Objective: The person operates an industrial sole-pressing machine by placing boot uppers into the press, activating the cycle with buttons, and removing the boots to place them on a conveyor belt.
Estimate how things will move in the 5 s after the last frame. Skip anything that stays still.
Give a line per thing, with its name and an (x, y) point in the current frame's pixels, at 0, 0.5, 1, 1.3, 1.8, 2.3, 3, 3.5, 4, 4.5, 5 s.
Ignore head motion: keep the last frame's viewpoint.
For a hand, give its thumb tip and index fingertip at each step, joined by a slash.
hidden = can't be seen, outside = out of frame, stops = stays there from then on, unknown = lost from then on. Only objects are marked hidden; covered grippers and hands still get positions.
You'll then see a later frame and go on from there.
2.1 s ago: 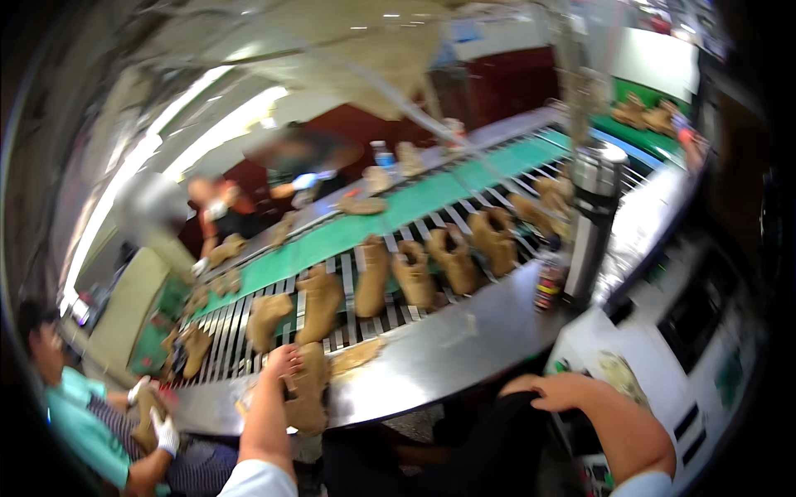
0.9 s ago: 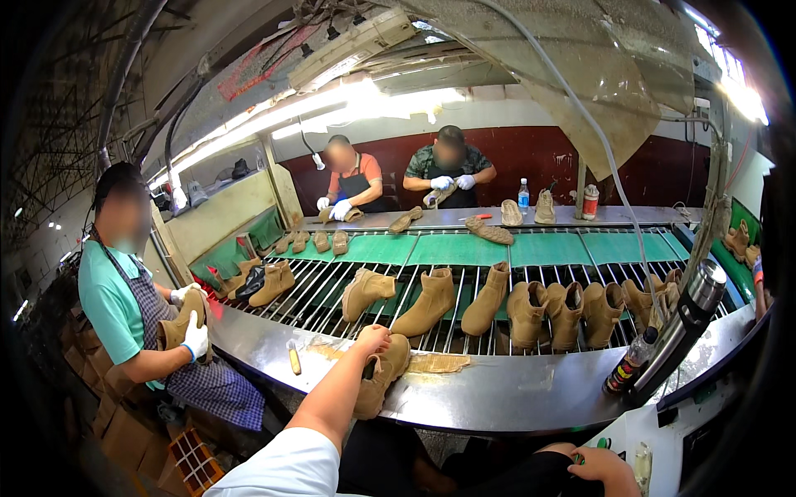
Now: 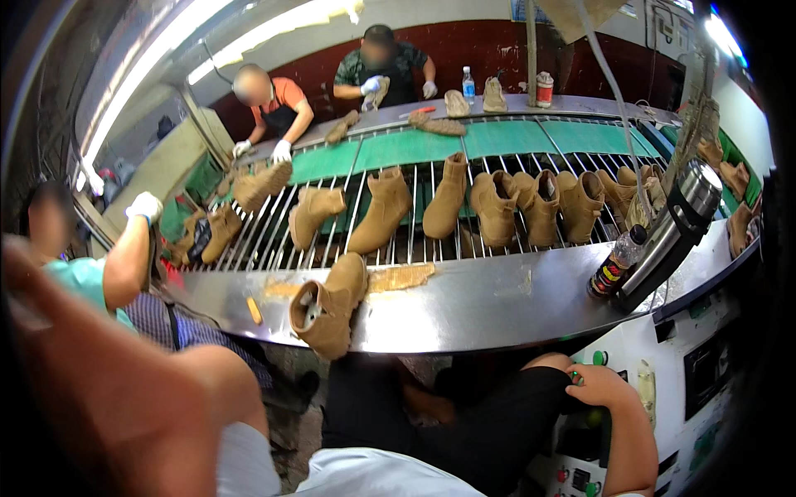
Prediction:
tan suede boot: (313, 215) (313, 215) (313, 215) (313, 215) (313, 215) (312, 199) (348, 347) (449, 479) (542, 478) (588, 489) hidden
left hand: (213, 437)/(204, 450) outside (337, 249)/(336, 247) (340, 255)/(340, 257) (315, 242)/(297, 240) (317, 235)/(303, 226) (296, 362)/(350, 339) (452, 376)/(455, 379) (440, 434)/(441, 438) (527, 473)/(543, 453) (540, 429)/(535, 432)
right hand: (570, 391)/(571, 376) (567, 393)/(568, 376) (567, 389)/(571, 371) (566, 385)/(569, 369) (547, 379)/(547, 376) (542, 439)/(544, 435) (470, 317)/(433, 297) (508, 467)/(503, 425) outside/(552, 452) outside/(620, 482) unknown

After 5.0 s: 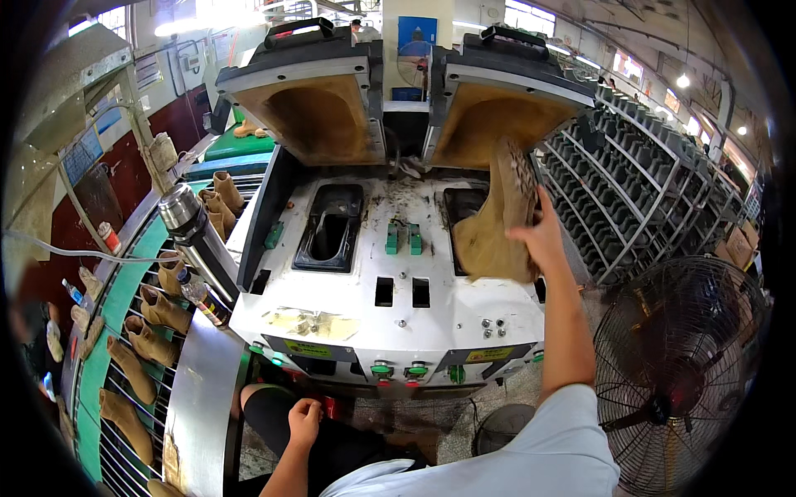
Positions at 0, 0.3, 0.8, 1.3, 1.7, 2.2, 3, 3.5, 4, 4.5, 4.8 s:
tan suede boot: (162, 490) (162, 490) (162, 490) (162, 490) (162, 490) (162, 490) (140, 454) (137, 427) stops
tan suede boot: (500, 217) (485, 210) (476, 217) (473, 220) (473, 220) hidden hidden hidden hidden hidden hidden
left hand: (316, 402)/(319, 406) (318, 403)/(321, 407) (328, 402)/(330, 403) (419, 373)/(421, 376) (439, 378)/(438, 378) (234, 464)/(218, 460) (149, 453)/(143, 457) (156, 472)/(138, 463) unknown
right hand: (508, 235)/(537, 189) (480, 203)/(505, 171) (472, 228)/(490, 216) (524, 353)/(519, 358) (463, 353)/(462, 358) (403, 384)/(406, 388) (297, 408)/(306, 409) (206, 437)/(209, 435) (214, 438)/(215, 436) (217, 442)/(220, 440) (207, 451)/(200, 447)

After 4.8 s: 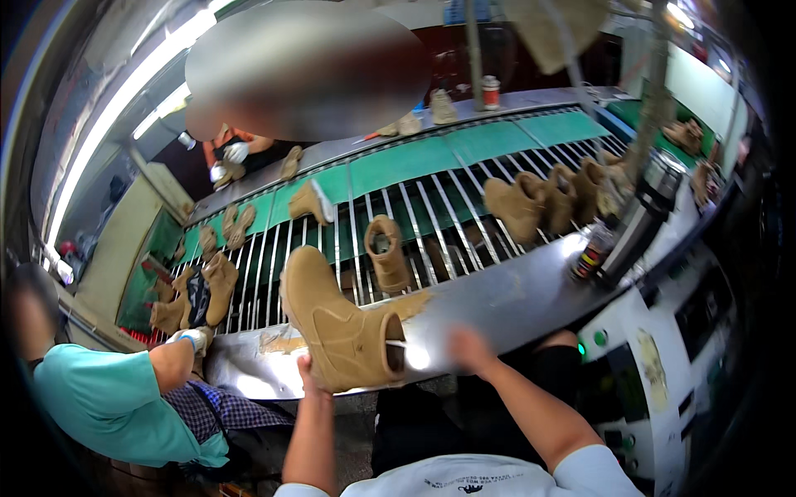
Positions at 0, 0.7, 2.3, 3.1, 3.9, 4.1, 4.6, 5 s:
tan suede boot: (338, 326) (591, 404) (713, 309) (720, 296) (703, 319) hidden hidden hidden
left hand: (307, 350)/(327, 333) (552, 414)/(573, 381) (491, 331)/(488, 342) (500, 323)/(501, 325) (513, 336)/(519, 340) (478, 329)/(484, 330) (512, 355)/(514, 354) (508, 322)/(536, 303)
right hand: (449, 344)/(446, 333) (591, 394)/(583, 386) (713, 291)/(738, 294) (693, 311)/(713, 300) unknown

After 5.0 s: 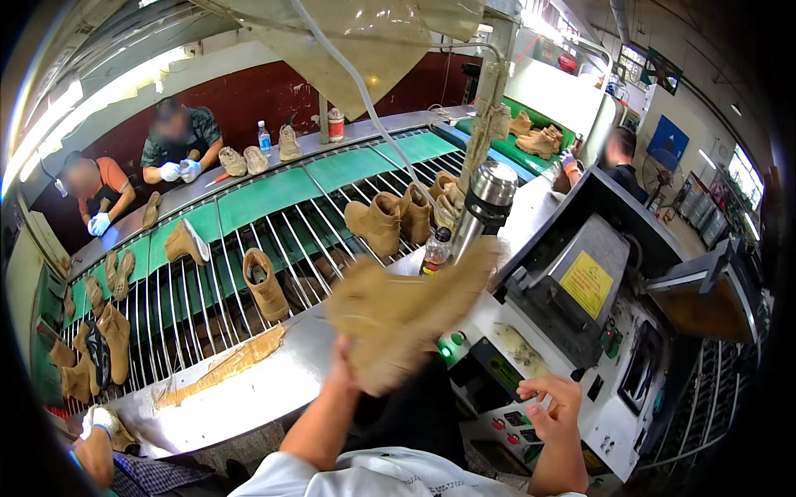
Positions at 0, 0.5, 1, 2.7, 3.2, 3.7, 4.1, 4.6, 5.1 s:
tan suede boot: (404, 313) (297, 242) (317, 251) (336, 238) stops
tan suede boot: (119, 432) (119, 432) (119, 432) (119, 432) (119, 432) (119, 432) (149, 293) (150, 318) outside
left hand: (349, 343)/(377, 320) (304, 246)/(293, 240) (326, 273)/(309, 263) (285, 351)/(282, 351) (279, 350)/(278, 349) (207, 317)/(202, 325) (183, 307)/(178, 318) (156, 320)/(150, 326) (368, 474)/(349, 471)
right hand: (523, 400)/(525, 383) (431, 426)/(437, 423) (461, 418)/(462, 419) (578, 480)/(577, 463) (436, 391)/(441, 397) (443, 392)/(444, 396) (440, 389)/(447, 392) (379, 396)/(378, 388) (454, 441)/(408, 453)

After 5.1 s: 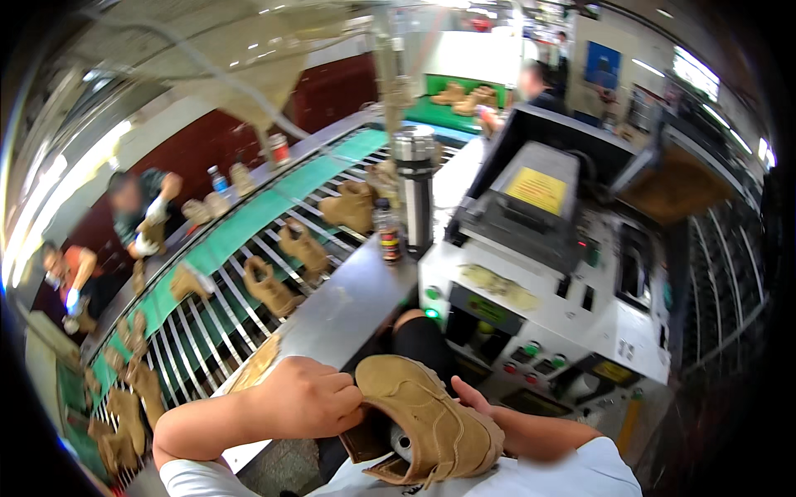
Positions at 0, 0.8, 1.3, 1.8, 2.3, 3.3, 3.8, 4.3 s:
tan suede boot: hidden (543, 204) (543, 204) (543, 204) (543, 204) (542, 201) (518, 241) (253, 320)
tan suede boot: (423, 420) (675, 249) (642, 254) (645, 252) (645, 252) hidden hidden hidden
left hand: (356, 407)/(335, 403) (321, 343)/(321, 355) (320, 350)/(319, 362) (485, 366)/(477, 371) (508, 364)/(512, 367) (346, 353)/(352, 357) (380, 331)/(369, 313) (246, 336)/(242, 328)
right hand: (452, 380)/(412, 402) (671, 255)/(698, 225) (635, 251)/(659, 236) (650, 331)/(651, 333) (564, 439)/(562, 438) (542, 194)/(575, 172) (502, 276)/(524, 255) (398, 339)/(397, 322)

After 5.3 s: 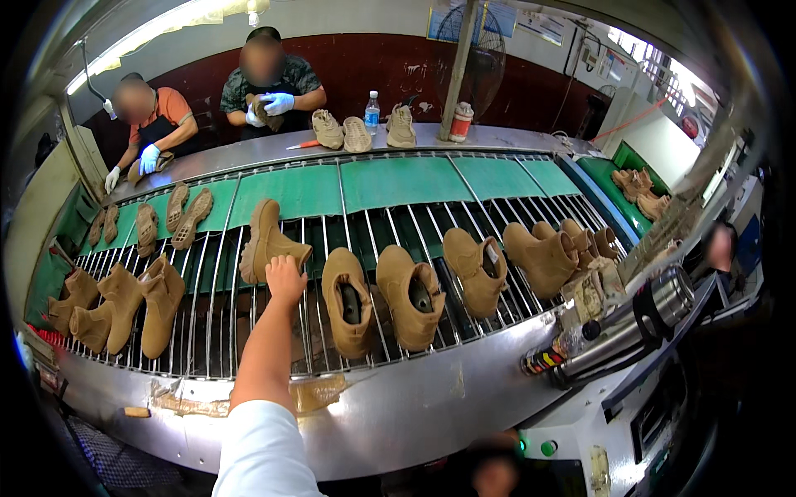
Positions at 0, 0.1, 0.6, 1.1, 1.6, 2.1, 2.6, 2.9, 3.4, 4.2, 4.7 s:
tan suede boot: (269, 244) (274, 242) (258, 333) outside hidden hidden (643, 487) (693, 427) (672, 412) stops
left hand: (304, 274)/(295, 267) (310, 270)/(300, 260) (249, 277)/(244, 278) outside outside outside (438, 466)/(437, 468) (373, 427)/(369, 433) (374, 434)/(370, 439) (378, 428)/(371, 433) (403, 413)/(413, 414)
right hand: (482, 469)/(484, 466) (485, 469)/(487, 466) (468, 464)/(473, 462) (437, 490)/(384, 479) outside/(528, 485) outside/(549, 496) outside/(656, 467) unknown

